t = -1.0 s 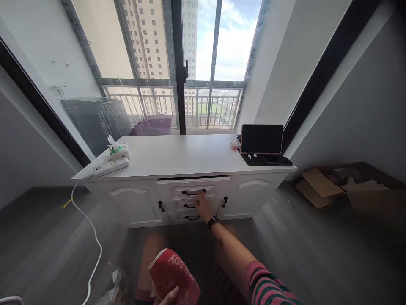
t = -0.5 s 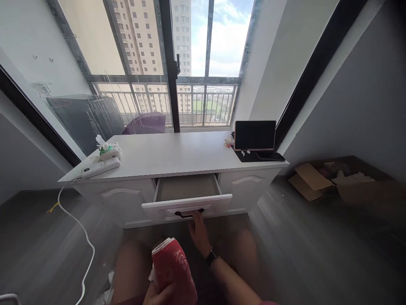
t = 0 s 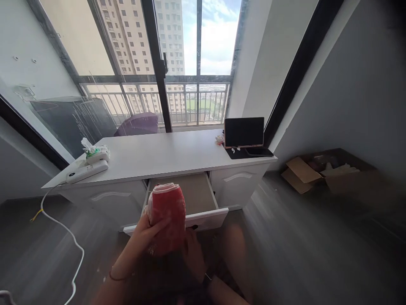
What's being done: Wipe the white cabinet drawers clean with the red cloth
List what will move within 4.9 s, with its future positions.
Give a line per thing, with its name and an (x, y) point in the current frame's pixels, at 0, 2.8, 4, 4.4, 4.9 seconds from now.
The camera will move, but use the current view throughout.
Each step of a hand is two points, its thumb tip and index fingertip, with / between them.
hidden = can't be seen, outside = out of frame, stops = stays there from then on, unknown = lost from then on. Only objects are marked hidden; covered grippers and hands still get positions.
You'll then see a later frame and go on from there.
red cloth with white pattern: (167, 218) (175, 184) (163, 209) (110, 230) (111, 279)
left hand: (169, 216)/(167, 212) (170, 189)/(176, 183) (154, 217)/(161, 217) (91, 250)/(100, 233) (122, 286)/(119, 272)

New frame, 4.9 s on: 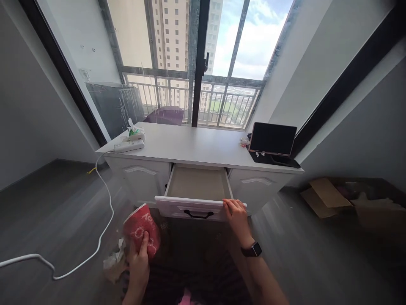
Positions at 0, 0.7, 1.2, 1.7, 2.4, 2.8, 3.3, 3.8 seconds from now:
red cloth with white pattern: (142, 230) (200, 202) (220, 215) (198, 215) (179, 208) (210, 205) (195, 218) (179, 232)
white drawer with black handle: (199, 202) (199, 194) (200, 197) (199, 197) (199, 196) (198, 193) (198, 195) (198, 182)
left hand: (151, 237)/(147, 228) (208, 218)/(211, 205) (231, 225)/(235, 215) (199, 225)/(210, 219) (172, 216)/(184, 208) (204, 217)/(217, 209) unknown
right hand: (224, 203)/(222, 200) (230, 199)/(222, 200) (227, 198)/(224, 200) (226, 199)/(223, 200) (227, 197)/(224, 200) (227, 197)/(224, 199) (202, 217)/(200, 210) (199, 191)/(196, 189)

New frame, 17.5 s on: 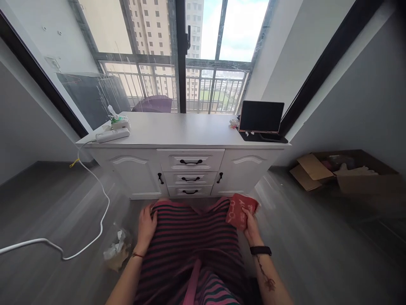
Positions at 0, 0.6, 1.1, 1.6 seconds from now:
red cloth with white pattern: (241, 211) (179, 229) (166, 218) (155, 210)
left hand: (158, 210)/(156, 205) (178, 226)/(176, 225) unknown
right hand: (241, 208)/(242, 206) (182, 222)/(181, 208) (190, 162)/(190, 159) (190, 173)/(188, 172)

